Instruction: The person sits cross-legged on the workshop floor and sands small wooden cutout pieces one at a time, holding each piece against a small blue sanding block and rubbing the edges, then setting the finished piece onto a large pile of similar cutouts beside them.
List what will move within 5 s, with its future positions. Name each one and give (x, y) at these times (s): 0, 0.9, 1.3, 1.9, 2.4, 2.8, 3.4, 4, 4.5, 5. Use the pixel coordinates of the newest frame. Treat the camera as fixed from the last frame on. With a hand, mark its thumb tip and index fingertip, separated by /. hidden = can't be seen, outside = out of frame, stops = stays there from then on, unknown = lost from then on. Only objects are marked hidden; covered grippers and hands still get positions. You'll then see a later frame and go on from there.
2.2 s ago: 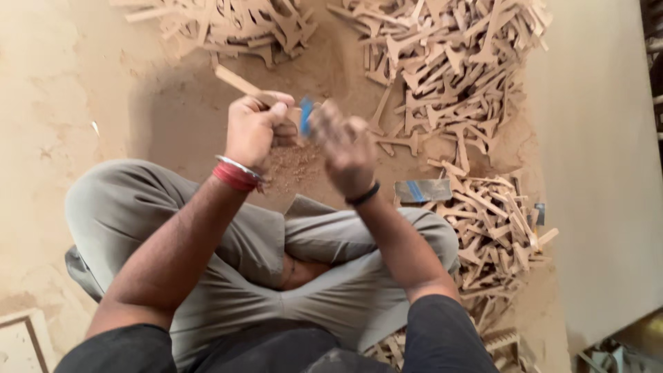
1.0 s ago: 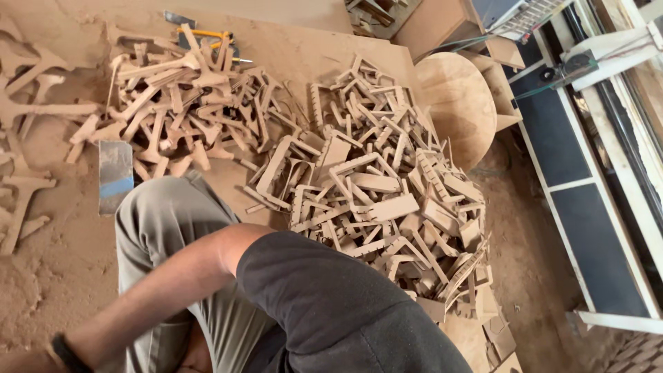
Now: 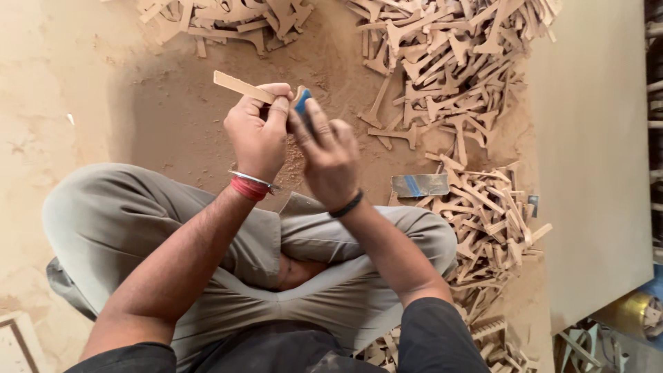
small blue sanding block: (302, 106) (298, 115) (321, 92) (302, 119) (352, 81) (335, 86) (300, 104) (336, 90) (373, 70) (386, 67)
T-shaped wooden cutout: (259, 94) (262, 91) (264, 90) (269, 86) (288, 98) (275, 88) (257, 82) (315, 107) (332, 111) (322, 103)
left hand: (279, 94)/(283, 91) (284, 95)/(290, 96) (283, 100)/(292, 98) (289, 98)/(299, 93) (296, 109)/(304, 90) (290, 100)/(298, 89) (277, 88)/(284, 92) (308, 127)/(316, 110) (308, 141)/(324, 119) (298, 134)/(313, 109)
right hand: (313, 135)/(297, 111) (319, 134)/(299, 117) (327, 134)/(308, 115) (328, 134)/(309, 117) (351, 113)/(339, 86) (343, 120)/(329, 92) (311, 132)/(300, 115) (342, 119)/(330, 95) (380, 111)/(375, 75) (388, 104)/(383, 71)

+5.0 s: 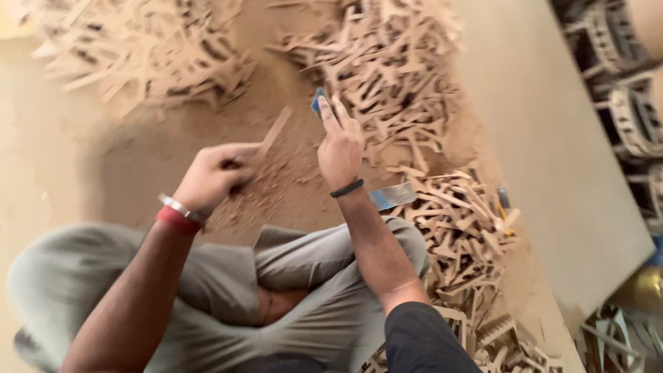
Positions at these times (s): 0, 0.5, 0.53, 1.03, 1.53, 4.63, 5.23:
small blue sanding block: (319, 103) (314, 93) (302, 101) (269, 139) (346, 103) hidden (254, 122)
T-shaped wooden cutout: (267, 143) (275, 140) (274, 148) (252, 165) (226, 73) hidden hidden
T-shaped wooden cutout: (331, 128) (331, 128) (331, 128) (331, 128) (331, 128) hidden (259, 134)
left hand: (250, 174)/(261, 149) (252, 177)/(262, 155) (254, 178)/(264, 156) (253, 174)/(259, 165) (209, 88)/(205, 82) (269, 136)/(271, 140) (244, 141)/(253, 153)
right hand: (330, 133)/(318, 106) (324, 136)/(312, 105) (316, 141)/(301, 111) (276, 152)/(263, 136) (357, 120)/(348, 99) (272, 149)/(262, 121) (267, 143)/(255, 120)

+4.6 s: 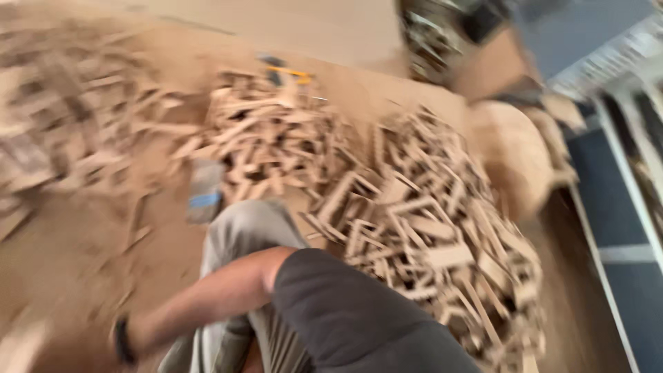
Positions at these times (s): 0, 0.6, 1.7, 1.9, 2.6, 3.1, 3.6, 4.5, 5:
left hand: (20, 336)/(32, 329) outside outside outside outside outside outside outside outside
right hand: (29, 364)/outside (17, 364)/outside outside (9, 344)/outside outside (11, 338)/outside (16, 330)/outside outside (14, 356)/outside

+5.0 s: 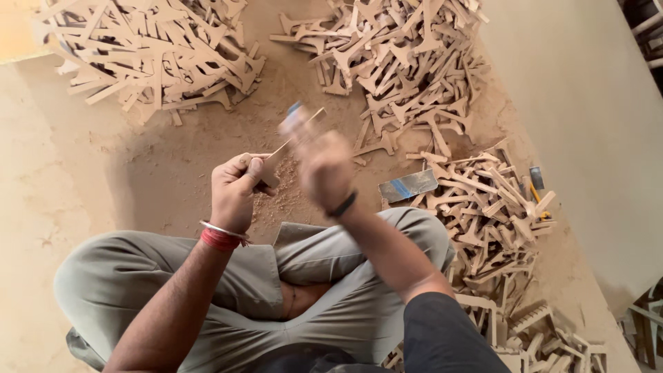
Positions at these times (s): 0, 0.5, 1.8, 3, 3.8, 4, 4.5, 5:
small blue sanding block: (293, 114) (267, 150) (264, 131) (257, 137) (283, 125) (267, 138) (269, 125) (295, 113)
T-shaped wooden cutout: (287, 142) (281, 139) (212, 142) (219, 145) (241, 149) (235, 146) stops
left hand: (257, 158)/(270, 164) (255, 177)/(261, 178) (237, 142)/(250, 137) (240, 141)/(248, 140) (251, 152)/(254, 135) (250, 155)/(257, 140) (247, 141)/(256, 138) (250, 140)/(259, 136)
right hand: (305, 143)/(286, 122) (276, 160)/(266, 146) (279, 164)/(270, 148) (276, 157)/(257, 134) (295, 148)/(282, 124) (288, 155)/(272, 138) (283, 146)/(264, 131) (302, 142)/(288, 117)

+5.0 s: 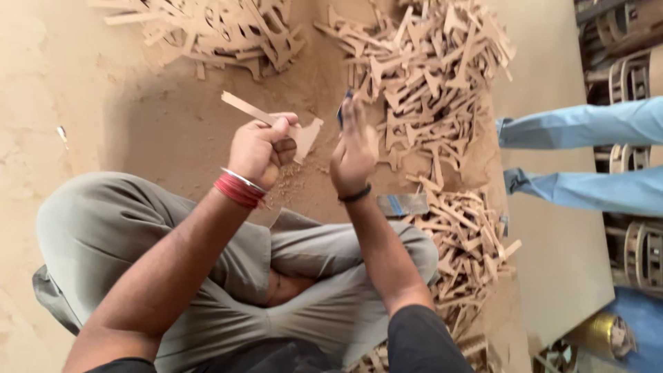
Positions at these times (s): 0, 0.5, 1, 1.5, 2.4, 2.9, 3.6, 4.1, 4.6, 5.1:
small blue sanding block: (345, 108) (285, 144) (334, 103) (340, 105) (316, 114) (299, 136) (311, 144) (345, 124) (369, 115) (403, 107)
T-shaped wooden cutout: (267, 118) (258, 109) (260, 114) (268, 108) (253, 112) (313, 123) (249, 26) (276, 83) stops
T-shaped wooden cutout: (385, 159) (385, 159) (385, 159) (385, 159) (385, 159) (385, 159) (385, 159) (392, 161) (399, 162) (339, 130)
left hand: (283, 118)/(292, 118) (280, 116)/(287, 117) (281, 119)/(289, 120) (286, 124)/(293, 116) (271, 117)/(277, 119) (302, 165)/(311, 153) (263, 50)/(251, 26) (395, 167)/(403, 158) (397, 166)/(415, 162) (338, 109)/(340, 108)
right hand: (340, 137)/(339, 109) (311, 144)/(295, 128) (336, 131)/(328, 106) (344, 128)/(335, 101) (329, 136)/(310, 115) (323, 141)/(313, 127) (323, 151)/(312, 140) (352, 139)/(349, 118) (374, 135)/(372, 113) (405, 122)/(409, 101)

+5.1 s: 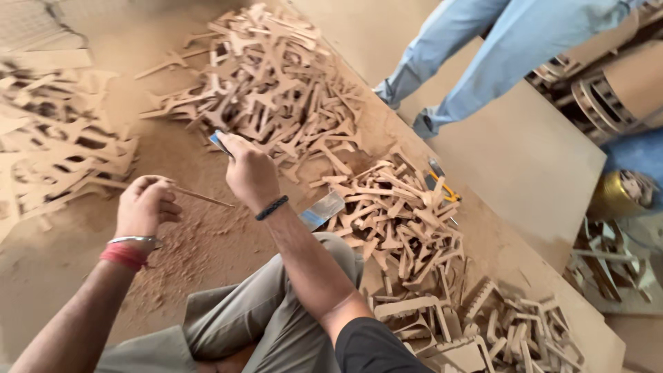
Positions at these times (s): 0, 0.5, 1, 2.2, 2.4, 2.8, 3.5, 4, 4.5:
small blue sanding block: (220, 142) (175, 168) (135, 195) (143, 188) (152, 163) (139, 202) (168, 173) (128, 213) (129, 199)
T-shaped wooden cutout: (192, 194) (120, 201) (149, 198) (150, 207) (156, 210) stops
left hand: (166, 180)/(172, 177) (105, 224)/(111, 223) (131, 231)/(120, 212) (121, 237)/(114, 217) (122, 241)/(119, 219) (128, 238)/(130, 219) (135, 234)/(132, 231) (125, 231)/(144, 230) (121, 235)/(140, 234)
right hand: (232, 152)/(220, 134) (191, 185)/(169, 162) (161, 213)/(122, 201) (177, 194)/(145, 179) (168, 188)/(148, 175) (160, 212)/(134, 204) (189, 188)/(162, 170) (158, 210)/(124, 202) (161, 216)/(129, 204)

